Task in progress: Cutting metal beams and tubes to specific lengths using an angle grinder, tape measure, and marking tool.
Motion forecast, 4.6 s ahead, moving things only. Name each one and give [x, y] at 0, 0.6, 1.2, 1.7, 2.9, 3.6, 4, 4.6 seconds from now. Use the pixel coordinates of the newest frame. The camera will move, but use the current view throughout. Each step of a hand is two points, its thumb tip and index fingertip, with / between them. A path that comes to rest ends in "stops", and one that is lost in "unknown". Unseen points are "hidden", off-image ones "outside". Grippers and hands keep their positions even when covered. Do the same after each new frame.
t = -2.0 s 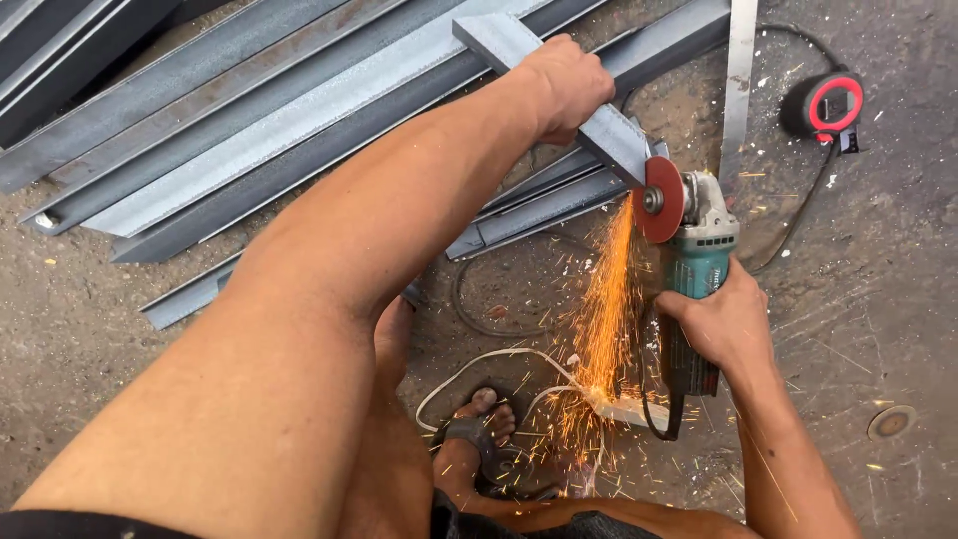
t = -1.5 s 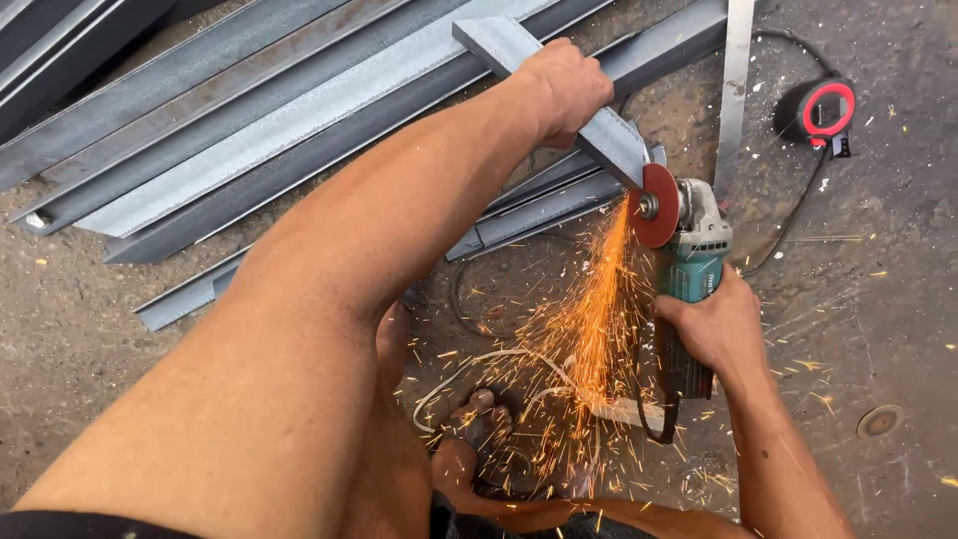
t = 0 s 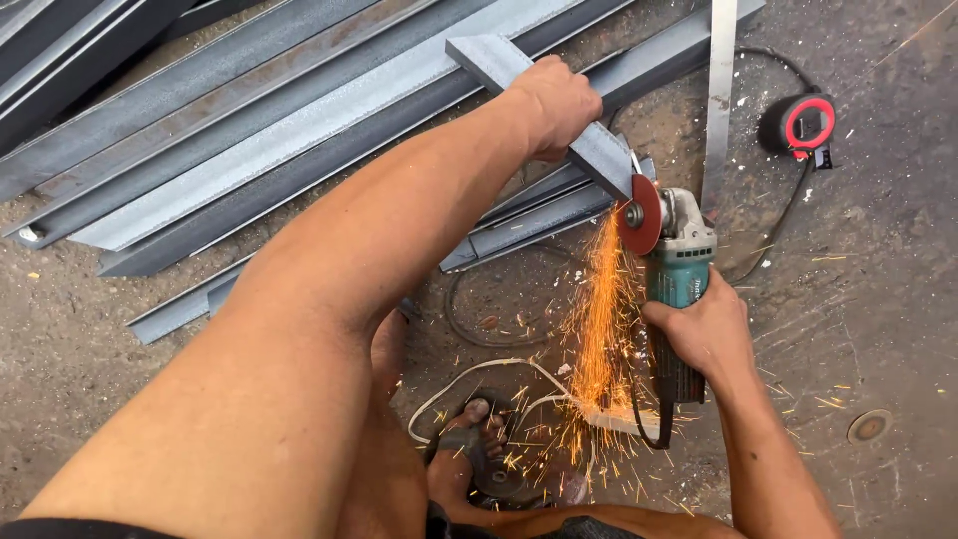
teal angle grinder with red disc: [678, 280] [676, 278] [738, 282] [730, 261] [798, 262] [822, 303] stops
short mitred angle iron piece: [543, 114] [543, 114] [512, 126] [490, 107] [563, 132] [630, 256] [541, 163] [564, 193]
left hand: [556, 139]/[567, 130] [558, 143]/[569, 127] [512, 126]/[512, 112] [484, 90]/[489, 98] [593, 170]/[584, 131] [676, 276]/[664, 243] [558, 192]/[547, 166] [562, 227]/[565, 206]
right hand: [653, 309]/[679, 296] [649, 309]/[677, 293] [698, 308]/[732, 291] [703, 290]/[787, 237] [751, 272]/[780, 264] [773, 311]/[799, 302] [774, 316]/[795, 315] [767, 316]/[789, 310]

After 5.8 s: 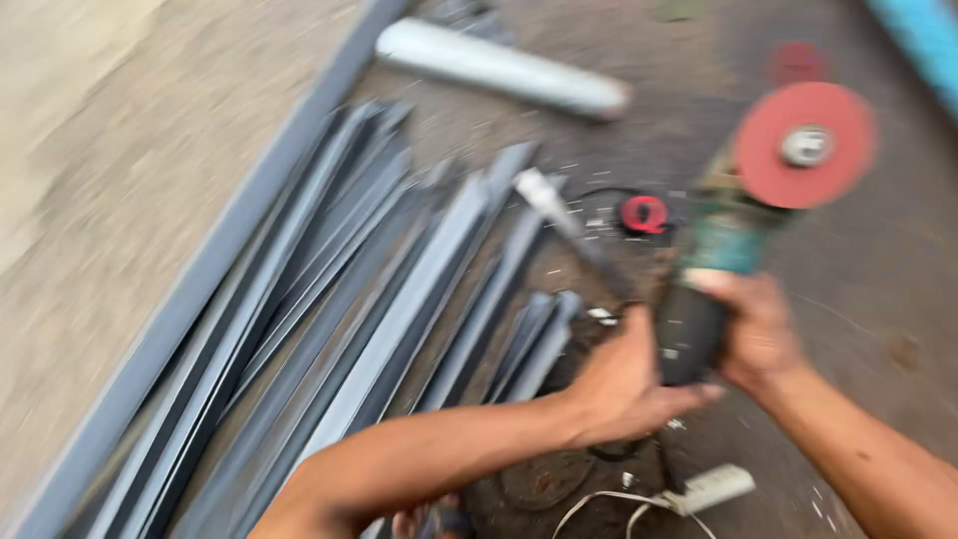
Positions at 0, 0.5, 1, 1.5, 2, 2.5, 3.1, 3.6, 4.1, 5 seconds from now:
teal angle grinder with red disc: [726, 247] outside [826, 152] [720, 122] [720, 110] [722, 119] stops
long grey angle iron: [202, 277] [202, 277] [202, 277] [202, 277] [202, 277] [259, 173] [233, 201] [328, 240] [380, 210] [375, 246]
short galvanized pipe: [501, 69] [501, 69] [501, 69] [501, 69] [501, 69] [501, 69] [501, 69] [505, 90] [498, 98] [501, 80]
left hand: [717, 394]/[655, 334] [397, 169]/[405, 120] [238, 290]/[195, 258] [171, 396]/[146, 383] [503, 286]/[456, 231] [298, 189]/[252, 182] [307, 166]/[269, 200] [385, 196]/[349, 230] [444, 147]/[408, 181] [455, 105]/[424, 106]
right hand: [700, 281]/[682, 257] [920, 192]/outside [789, 188]/[819, 179] [701, 138]/[720, 138] [699, 140]/[739, 133] [706, 139]/[742, 146] [687, 127]/[724, 132] [596, 163]/[610, 129] [597, 169]/[603, 137] [641, 187]/[640, 151]

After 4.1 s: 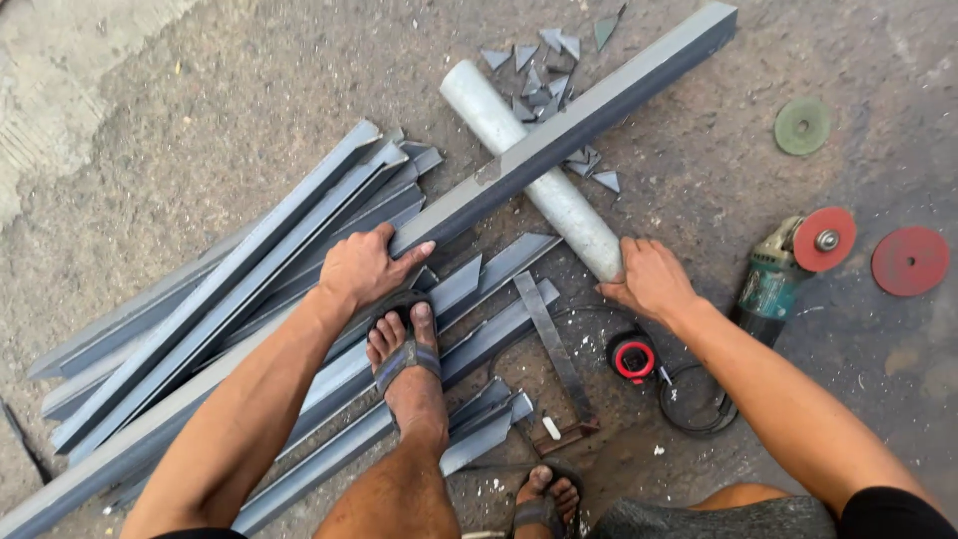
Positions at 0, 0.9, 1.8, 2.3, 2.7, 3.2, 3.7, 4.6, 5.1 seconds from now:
long grey angle iron: [352, 277] [364, 293] stops
red and black tape measure: [632, 356] [632, 356] [503, 313] [510, 255] [508, 234] [393, 258] [368, 204] [470, 202] [506, 244]
white chalk piece: [551, 428] [551, 428] [551, 428] [551, 428] [551, 428] [551, 428] [551, 428] [608, 398] [798, 301]
left hand: [429, 245]/[393, 252] [447, 218]/[421, 202] [585, 361]/[583, 300] [564, 225]/[567, 224] [601, 265]/[584, 150] [465, 207]/[455, 236] [455, 161]/[445, 188] [536, 142]/[524, 170] [536, 135]/[518, 167]
right hand: [601, 289]/[625, 259] [626, 339]/[646, 301] [594, 353]/[612, 262] [595, 247]/[593, 215] [565, 199]/[567, 197] [762, 101]/[760, 108] [661, 406]/[654, 403] [609, 409]/[608, 383] [789, 313]/[786, 288]

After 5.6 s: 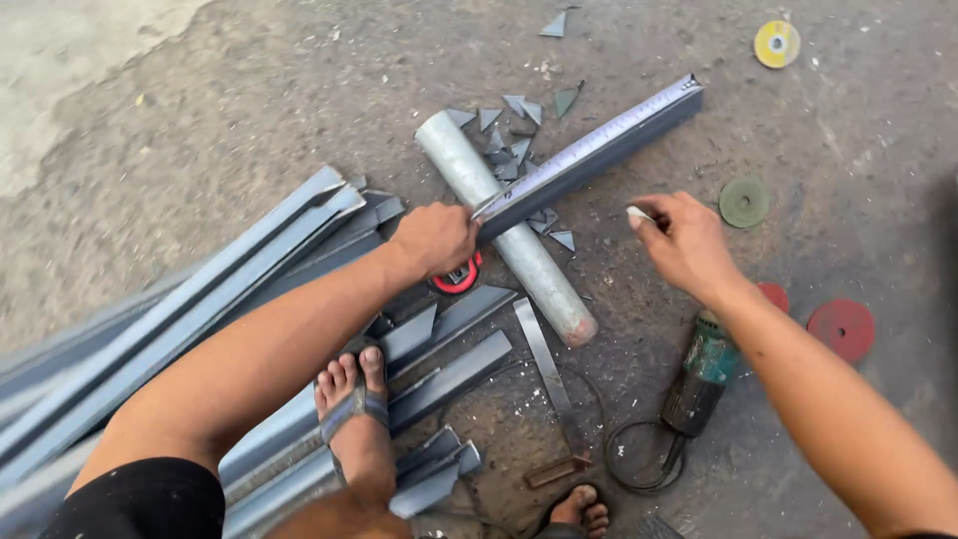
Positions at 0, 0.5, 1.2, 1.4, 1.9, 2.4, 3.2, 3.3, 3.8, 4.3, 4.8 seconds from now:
red and black tape measure: [455, 269] [389, 308] [396, 320] [395, 317] [397, 314] [403, 315] [405, 313] [404, 313] [403, 312] [400, 320] [449, 362]
white chalk piece: [639, 216] [582, 212] [560, 197] [565, 202] [556, 195] [550, 192] [549, 195] [550, 195] [557, 214] hidden hidden
left hand: [477, 223]/[464, 234] [405, 275]/[399, 268] [409, 283]/[402, 277] [409, 282]/[401, 277] [407, 281]/[401, 276] [408, 284]/[403, 279] [406, 286]/[402, 281] [406, 286]/[402, 281] [406, 286]/[400, 281] [414, 280]/[408, 284] [478, 354]/[454, 292]
right hand: [633, 224]/[633, 205] [579, 218]/[583, 202] [563, 202]/[563, 189] [563, 208]/[563, 196] [561, 199]/[562, 191] [556, 197]/[559, 192] [556, 199]/[557, 197] [555, 199]/[556, 197] [558, 224]/[559, 218] [573, 283]/[582, 276] [603, 277]/[603, 275]

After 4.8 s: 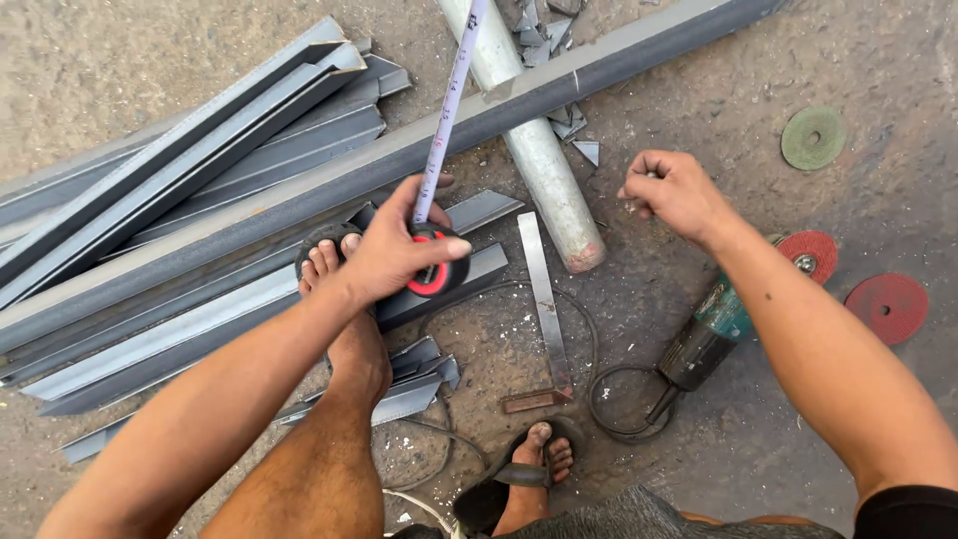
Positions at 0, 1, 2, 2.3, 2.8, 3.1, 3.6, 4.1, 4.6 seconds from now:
long grey angle iron: [269, 210] [269, 210] [319, 184] [317, 189] [348, 191] [370, 181] [322, 203] [317, 194] [317, 194]
red and black tape measure: [433, 262] [497, 249] [586, 323] stops
left hand: [461, 249]/[447, 179] [449, 221]/[459, 160] [403, 160]/[384, 130] [387, 168]/[363, 148] [411, 167]/[388, 153] [471, 147]/[436, 135] [427, 160]/[399, 154] [355, 152]/[340, 119] [338, 271]/[317, 216]
right hand: [623, 192]/[624, 190] [500, 278]/[502, 277] [557, 289]/[587, 284] [548, 232]/[586, 191] [537, 242]/[575, 194] [536, 238]/[573, 190] [541, 244]/[577, 189] [551, 264]/[577, 231] [536, 326]/[553, 309]

